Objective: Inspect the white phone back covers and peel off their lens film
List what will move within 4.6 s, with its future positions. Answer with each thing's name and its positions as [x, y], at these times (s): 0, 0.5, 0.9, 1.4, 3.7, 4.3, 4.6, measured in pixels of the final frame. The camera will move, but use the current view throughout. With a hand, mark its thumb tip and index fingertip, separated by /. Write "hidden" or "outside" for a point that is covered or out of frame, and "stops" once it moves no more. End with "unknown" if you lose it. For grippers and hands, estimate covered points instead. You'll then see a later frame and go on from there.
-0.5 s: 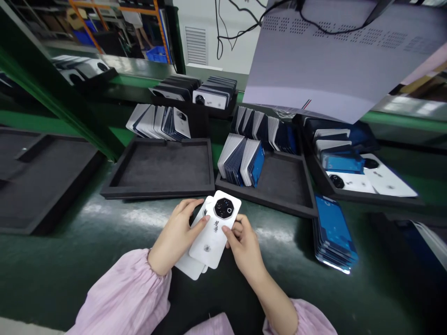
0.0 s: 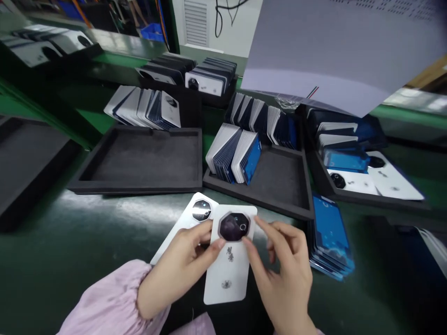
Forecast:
white phone back cover: [230, 254] [243, 260] [246, 261] [247, 260] [240, 267] [253, 284] [253, 284]
left hand: [227, 237]/[228, 246] [237, 257]/[235, 273] [240, 260]/[238, 281] [236, 261]/[237, 278] [233, 251]/[230, 270] [248, 274]/[259, 285] [246, 273]/[258, 289]
right hand: [249, 236]/[252, 218] [263, 241]/[263, 238] [267, 247]/[267, 241] [268, 249]/[266, 243] unknown

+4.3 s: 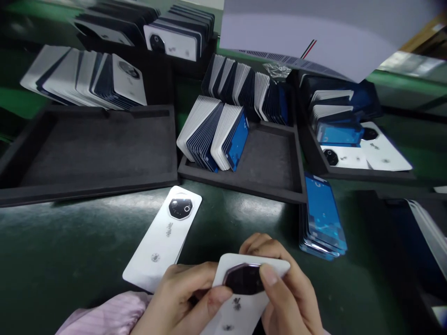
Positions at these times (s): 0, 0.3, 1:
left hand: [232, 284]/[246, 294] [231, 282]/[244, 298] [227, 286]/[236, 308]
right hand: [267, 262]/[250, 280] [265, 259]/[248, 275] [254, 251]/[248, 269]

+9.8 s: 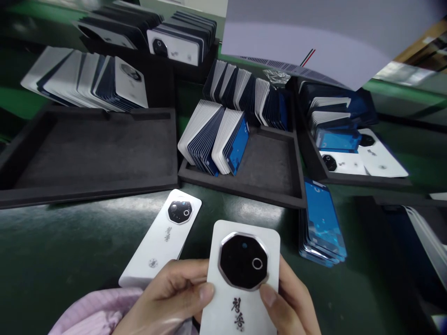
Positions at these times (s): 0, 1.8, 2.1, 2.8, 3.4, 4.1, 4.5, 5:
white phone back cover: [240, 293] hidden [245, 292] [214, 254] [223, 263] [226, 266] stops
clear lens film: hidden hidden hidden [205, 264] [226, 233] stops

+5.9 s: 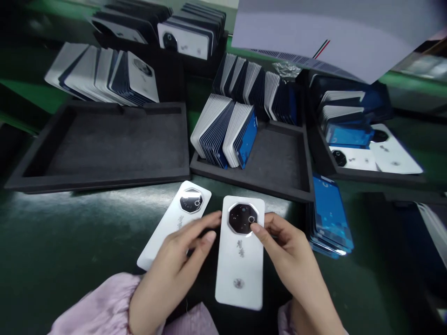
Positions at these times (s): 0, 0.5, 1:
small stack of white phone back covers: [172, 226] [177, 234] [157, 227]
white phone back cover: [240, 251] [246, 238] [253, 246]
white phone back cover: [174, 224] [176, 228] [203, 245]
clear lens film: [242, 218] [248, 213] [255, 212]
left hand: [215, 228]/[221, 214] [185, 220]/[170, 188] [204, 229]/[200, 228]
right hand: [251, 222]/[251, 236] [265, 211]/[269, 206] [232, 243]/[236, 217]

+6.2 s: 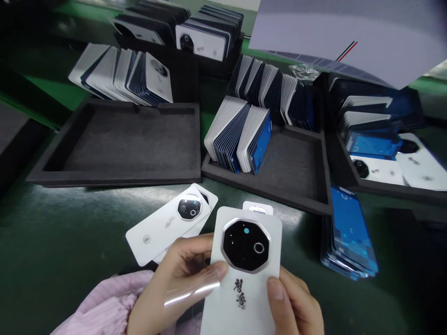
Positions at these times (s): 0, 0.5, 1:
white phone back cover: [242, 282] [249, 294] [253, 292]
clear lens film: [192, 290] [200, 292] [204, 305]
left hand: [237, 266]/[246, 257] [257, 290]/[270, 275] [256, 275]/[257, 263]

